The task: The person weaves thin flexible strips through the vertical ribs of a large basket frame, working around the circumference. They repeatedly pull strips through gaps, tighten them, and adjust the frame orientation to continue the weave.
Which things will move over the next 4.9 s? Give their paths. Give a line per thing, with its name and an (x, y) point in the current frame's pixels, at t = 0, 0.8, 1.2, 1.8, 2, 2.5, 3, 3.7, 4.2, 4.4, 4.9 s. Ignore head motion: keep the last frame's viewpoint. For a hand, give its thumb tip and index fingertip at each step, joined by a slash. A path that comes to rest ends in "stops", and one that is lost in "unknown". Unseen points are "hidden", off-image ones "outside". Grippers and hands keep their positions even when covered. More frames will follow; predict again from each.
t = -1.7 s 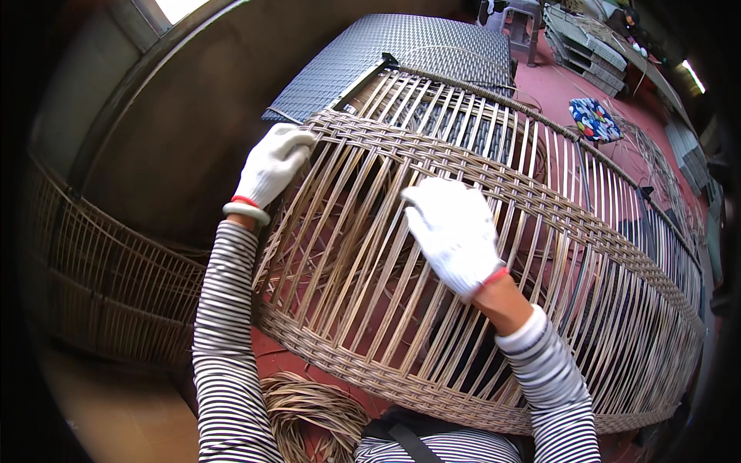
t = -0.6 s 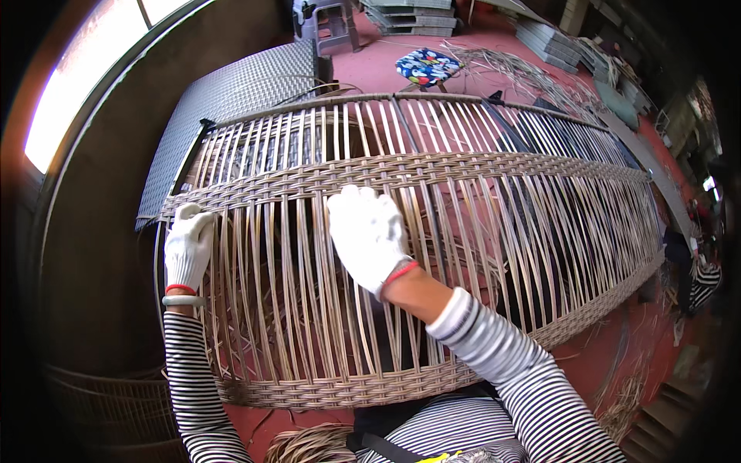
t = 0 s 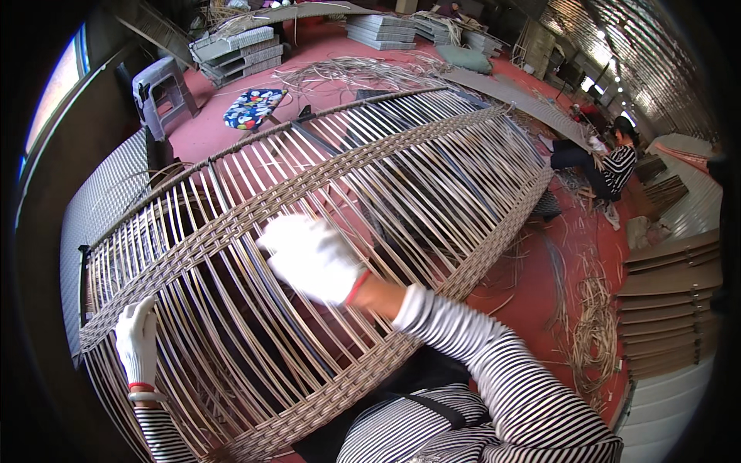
large woven basket frame: (330, 226) (252, 277) (270, 284) (258, 288) (243, 284) (276, 267) stops
pair of thin weaving strips: hidden hidden hidden hidden outside outside (322, 445) hidden (247, 457) (198, 249) (111, 434)
left hand: (147, 314)/(146, 300) outside outside outside outside outside unknown
right hand: (279, 249)/(275, 248) (310, 421)/(271, 431) (306, 429)/(272, 435) (305, 425)/(272, 435) (303, 422)/(270, 433) outside (220, 344)/(219, 347) (404, 106)/(400, 110) (547, 175)/(557, 186) (534, 179)/(542, 187) (315, 309)/(290, 284)

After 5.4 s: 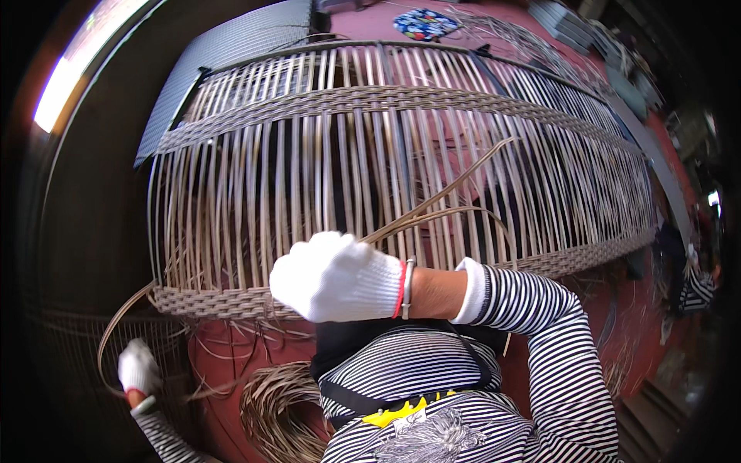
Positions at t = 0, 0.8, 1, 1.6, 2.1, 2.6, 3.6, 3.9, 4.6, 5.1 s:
pair of thin weaving strips: (376, 237) (310, 281) (318, 252) (349, 269) (416, 254) (411, 243) (406, 273) (416, 250) (467, 254) (434, 229)
left hand: (151, 349)/(150, 346) (309, 297)/(306, 275) (248, 294)/(249, 280) (199, 320)/(188, 280) (379, 274)/(385, 261) (387, 267)/(392, 266) (394, 256)/(402, 262) (399, 264)/(406, 263) (345, 341)/(357, 337) (185, 331)/(180, 311)
right hand: (294, 288)/(288, 278) (324, 272)/(320, 264) (394, 231)/(391, 222) (415, 233)/(413, 230) (450, 227)/(456, 218) (441, 204)/(418, 200) (459, 215)/(433, 206) (440, 207)/(422, 206) (535, 179)/(532, 161) (546, 144)/(538, 124)

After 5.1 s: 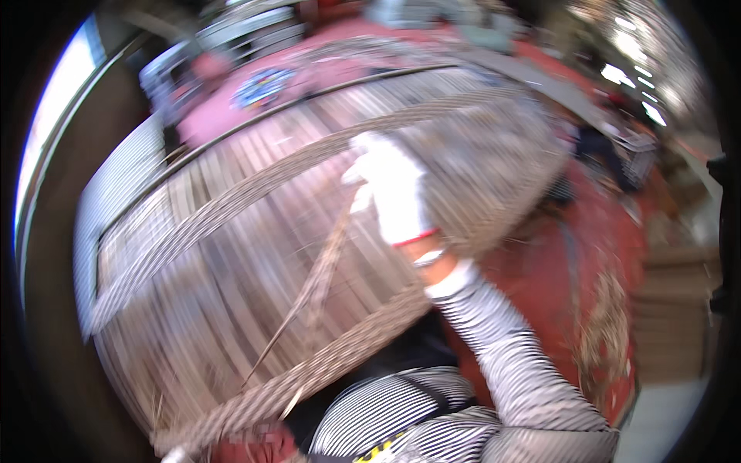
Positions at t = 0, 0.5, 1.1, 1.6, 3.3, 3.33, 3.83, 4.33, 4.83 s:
pair of thin weaving strips: (313, 295) (196, 411) (178, 440) (126, 394) (117, 373) (117, 373) (112, 367) (124, 368) (129, 374)
left hand: (195, 459)/(182, 446) (199, 420)/(197, 398) (175, 455)/(172, 446) (123, 395)/(127, 391) (114, 381)/(120, 380) (114, 380)/(120, 379) (109, 370)/(110, 367) (123, 375)/(125, 371) (124, 378)/(129, 375)
right hand: (366, 162)/(354, 147) (198, 412)/(166, 400) (177, 421)/(164, 408) (112, 381)/(109, 377) (104, 357)/(111, 356) (105, 358)/(113, 357) (110, 369)/(118, 364) (123, 363)/(121, 356) (130, 373)/(132, 366)

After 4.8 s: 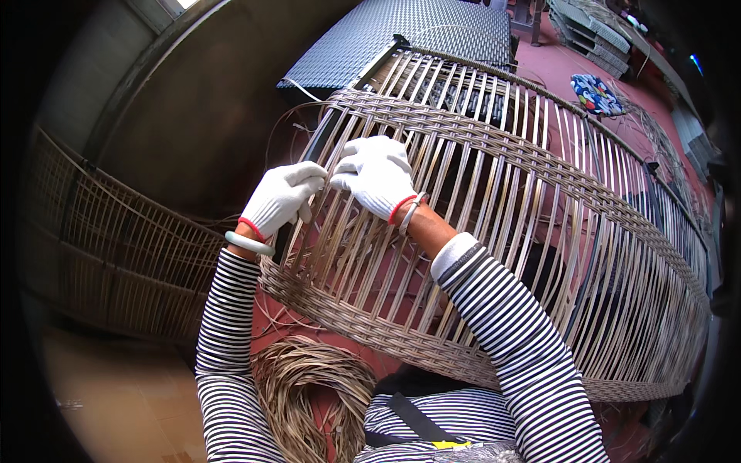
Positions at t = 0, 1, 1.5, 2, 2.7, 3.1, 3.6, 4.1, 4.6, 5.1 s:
pair of thin weaving strips: (328, 183) (351, 185) (379, 192) (370, 198) (325, 216) (332, 217) (358, 221) (359, 225) (388, 234) (388, 236)
left hand: (318, 182)/(324, 184) (342, 183)/(346, 173) (371, 194)/(360, 212) (358, 199)/(360, 198) (397, 223)/(389, 229) (415, 224)/(416, 196) (433, 233)/(431, 237) (429, 229)/(429, 220) (451, 240)/(442, 245) (455, 242)/(451, 242)
right hand: (332, 184)/(338, 180) (356, 184)/(362, 179) (387, 196)/(396, 183) (391, 199)/(393, 198) (416, 218)/(423, 194) (421, 216)/(422, 208) (455, 230)/(460, 224) (451, 238)/(455, 235) (481, 239)/(486, 219) (473, 248)/(472, 243)

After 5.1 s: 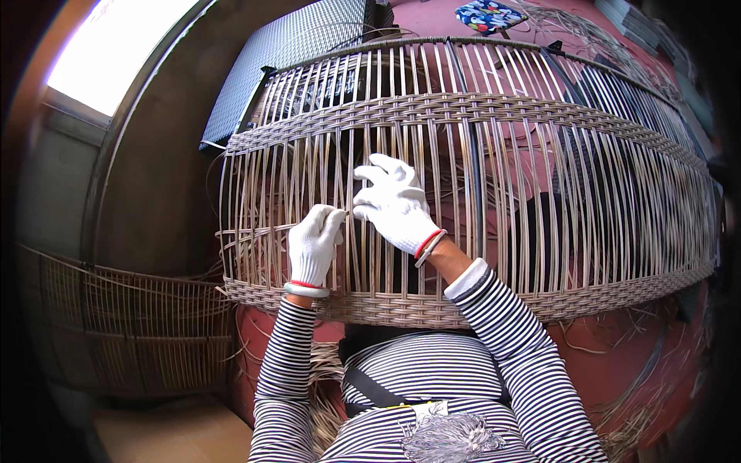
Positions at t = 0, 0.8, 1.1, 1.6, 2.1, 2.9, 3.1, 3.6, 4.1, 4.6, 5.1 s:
pair of thin weaving strips: (281, 228) (299, 228) (320, 225) (317, 228) (340, 222) (376, 221) (371, 221) (371, 221) (403, 215) (403, 216) (444, 209)
left hand: (339, 211)/(340, 212) (366, 214)/(360, 204) (396, 213)/(389, 216) (390, 210)/(381, 218) (426, 223)/(419, 203) (464, 214)/(450, 210) (454, 202)/(440, 219) (454, 208)/(445, 215) (487, 203)/(475, 214) (488, 209)/(478, 209) (523, 200)/(513, 212)
right hand: (357, 209)/(360, 205) (385, 212)/(389, 205) (424, 204)/(427, 196) (408, 207)/(410, 179) (446, 208)/(453, 204) (484, 201)/(489, 194) (477, 197)/(478, 173) (469, 204)/(468, 190) (506, 200)/(510, 192) (507, 197)/(513, 194) (541, 193)/(541, 180)

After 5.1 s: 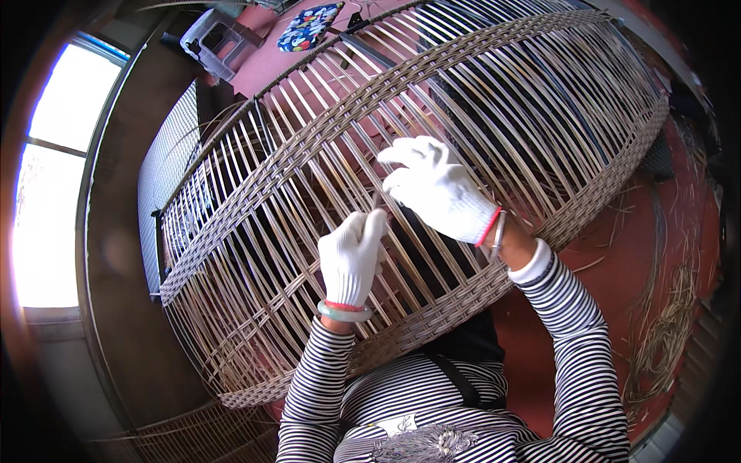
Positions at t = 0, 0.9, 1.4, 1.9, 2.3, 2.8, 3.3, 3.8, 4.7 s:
large woven basket frame: (382, 168) (382, 168) (382, 168) (382, 168) (382, 168) (320, 223) (334, 207) (354, 200) (354, 200)
pair of thin weaving strips: (307, 275) (266, 315) (274, 311) (254, 277) (247, 275) (346, 212) (319, 222) (322, 239) (295, 249)
left hand: (379, 214)/(380, 229) (200, 384)/(196, 376) (196, 373)/(199, 371) (163, 324)/(163, 335) (117, 298)/(119, 300) (297, 395)/(290, 374) (243, 372)/(235, 353) (238, 330)/(234, 312) (289, 269)/(290, 260)
right hand: (394, 194)/(388, 180) (522, 96)/(512, 97) (535, 90)/(529, 89) (566, 102)/(563, 101) (573, 90)/(567, 85) (553, 107)/(547, 105) (489, 130)/(477, 129) (466, 159)/(453, 158) (275, 318)/(267, 293)

